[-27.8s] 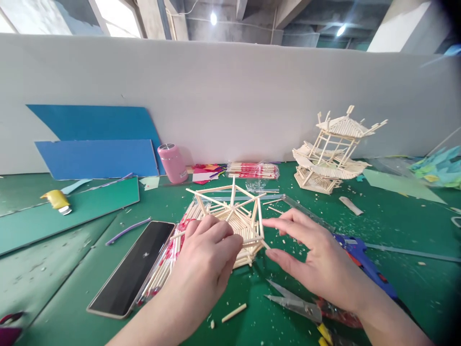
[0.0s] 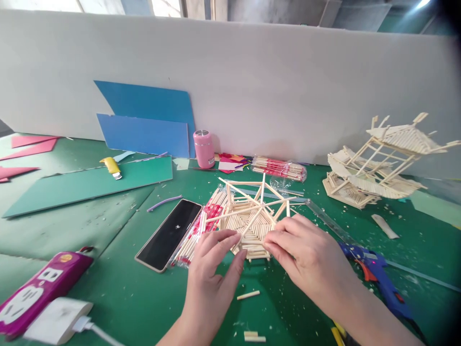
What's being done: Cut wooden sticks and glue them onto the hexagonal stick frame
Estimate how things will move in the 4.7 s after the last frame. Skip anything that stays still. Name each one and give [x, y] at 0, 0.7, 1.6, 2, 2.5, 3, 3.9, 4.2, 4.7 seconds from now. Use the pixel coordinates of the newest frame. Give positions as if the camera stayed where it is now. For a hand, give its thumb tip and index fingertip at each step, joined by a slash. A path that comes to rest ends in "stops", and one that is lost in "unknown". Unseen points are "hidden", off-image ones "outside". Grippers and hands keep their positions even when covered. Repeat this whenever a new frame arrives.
short wooden stick: [254, 243] [278, 241] [277, 240] [277, 240] [265, 242] [258, 244] stops
left hand: [241, 252]/[245, 240] [276, 245]/[283, 248] [273, 242]/[277, 251] [271, 241]/[276, 250] [240, 249]/[241, 232] [239, 252]/[243, 244] [238, 248]/[244, 248] [238, 248]/[245, 247] [238, 249]/[244, 242]
right hand: [272, 240]/[266, 248] [300, 260]/[299, 250] [299, 257]/[287, 247] [299, 257]/[288, 249] [304, 250]/[300, 241] [260, 242]/[251, 240] [253, 239]/[254, 255] [254, 240]/[253, 254] [255, 242]/[253, 250]

